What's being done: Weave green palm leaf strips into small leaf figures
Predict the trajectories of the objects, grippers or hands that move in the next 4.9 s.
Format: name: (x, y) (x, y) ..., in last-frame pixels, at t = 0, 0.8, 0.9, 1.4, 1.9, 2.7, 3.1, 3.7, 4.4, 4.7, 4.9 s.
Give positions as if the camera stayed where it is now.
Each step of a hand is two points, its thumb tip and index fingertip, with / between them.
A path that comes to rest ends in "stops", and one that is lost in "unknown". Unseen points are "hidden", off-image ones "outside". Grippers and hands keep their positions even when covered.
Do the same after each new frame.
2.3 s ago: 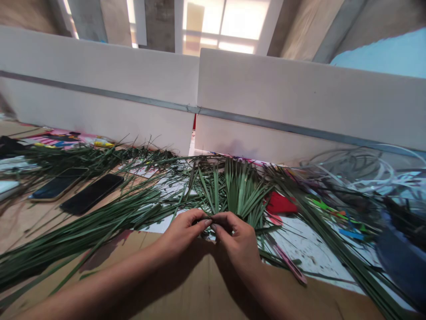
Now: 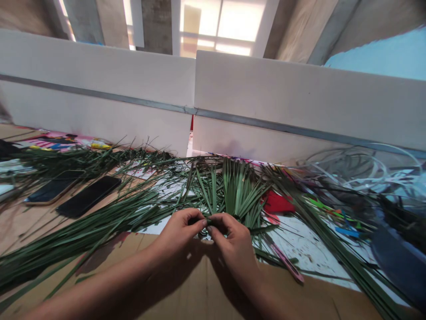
left hand: (208, 222)/(205, 230) (206, 219)/(205, 226) (206, 220)/(206, 226) (206, 220)/(205, 229) (205, 220)/(210, 220) (204, 219)/(204, 228) (201, 220)/(205, 224) (201, 218)/(203, 221) (205, 221)/(206, 226) stops

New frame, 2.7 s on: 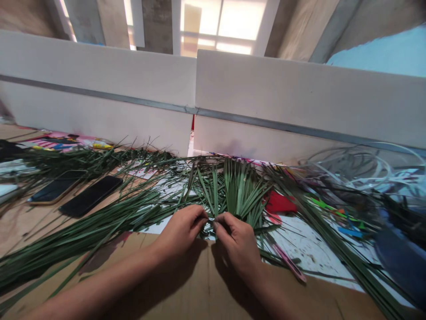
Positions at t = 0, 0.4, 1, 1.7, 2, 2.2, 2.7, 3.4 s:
right hand: (216, 223)/(214, 230) (215, 223)/(212, 226) (215, 223)/(212, 225) (216, 220)/(216, 227) (213, 221)/(214, 227) (213, 221)/(212, 226) (213, 225)/(208, 220) (215, 227)/(211, 229)

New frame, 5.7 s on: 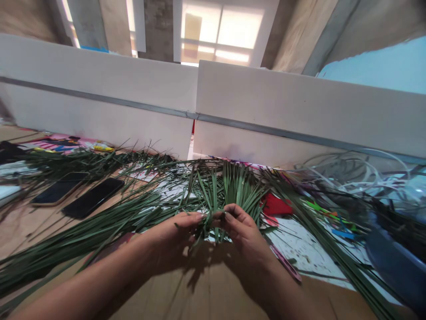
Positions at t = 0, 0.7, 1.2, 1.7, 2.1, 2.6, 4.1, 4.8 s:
small woven green palm leaf figure: (207, 220) (199, 214) (199, 212) (197, 212) (201, 219) (206, 222) (210, 220) (210, 220)
right hand: (226, 213)/(225, 213) (215, 227)/(210, 219) (214, 228)/(211, 230) (207, 239)/(203, 241) (215, 226)/(203, 217) (217, 225)/(211, 220) (215, 223)/(215, 229) (213, 224)/(212, 226)

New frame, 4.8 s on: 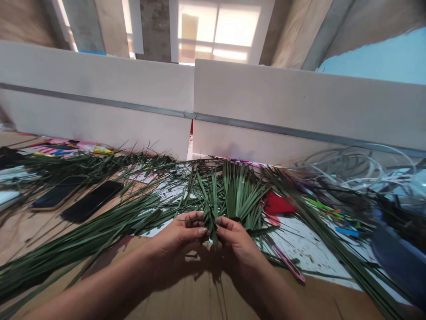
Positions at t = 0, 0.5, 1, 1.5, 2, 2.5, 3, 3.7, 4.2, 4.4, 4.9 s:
left hand: (208, 233)/(206, 220) (210, 228)/(211, 221) (206, 223)/(205, 214) (209, 225)/(212, 216) (208, 223)/(209, 213) (205, 221)/(209, 215) (204, 217)/(206, 211) (204, 220)/(206, 211) (210, 222)/(204, 213) stops
right hand: (213, 226)/(212, 227) (209, 229)/(204, 225) (210, 230)/(209, 227) (212, 225)/(213, 230) (214, 224)/(217, 231) (212, 225)/(213, 231) (212, 224)/(214, 230) (213, 223)/(213, 222) (206, 231)/(211, 224) (208, 232)/(215, 225) (216, 228)/(214, 234)

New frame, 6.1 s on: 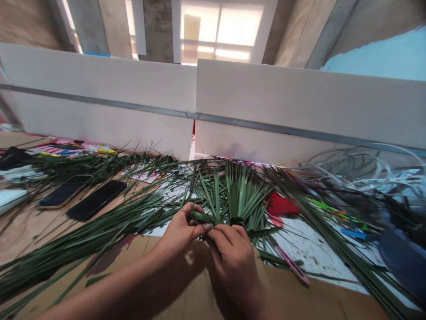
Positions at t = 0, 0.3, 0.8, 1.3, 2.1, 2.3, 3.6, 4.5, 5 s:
left hand: (215, 227)/(202, 214) (212, 225)/(201, 213) (209, 222)/(197, 211) (206, 222)/(194, 210) (193, 247)/(211, 211) (190, 217)/(205, 206) (206, 229)/(205, 226) (208, 226)/(204, 222) (209, 234)/(208, 230)
right hand: (215, 237)/(205, 239) (214, 238)/(204, 240) (210, 231)/(215, 230) (209, 232)/(213, 237) (222, 224)/(219, 220) (223, 224)/(219, 223) (218, 226)/(214, 222) (218, 226)/(215, 229) (212, 228)/(209, 229)

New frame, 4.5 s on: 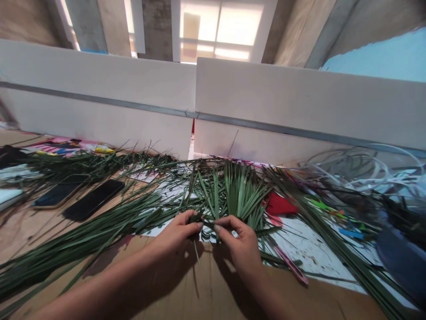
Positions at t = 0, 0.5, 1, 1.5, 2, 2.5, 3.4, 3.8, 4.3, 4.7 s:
small woven green palm leaf figure: (203, 221) (204, 225) (206, 225) (207, 227) (205, 227) (236, 232) hidden hidden hidden hidden
left hand: (207, 227)/(203, 222) (208, 234)/(207, 230) (208, 230)/(209, 227) (210, 231)/(210, 232) (204, 234)/(205, 225) (194, 202)/(199, 205) unknown
right hand: (217, 226)/(214, 229) (211, 228)/(208, 229) (215, 228)/(212, 232) (213, 229)/(211, 232) (211, 230)/(210, 232) (249, 237)/(248, 238) unknown

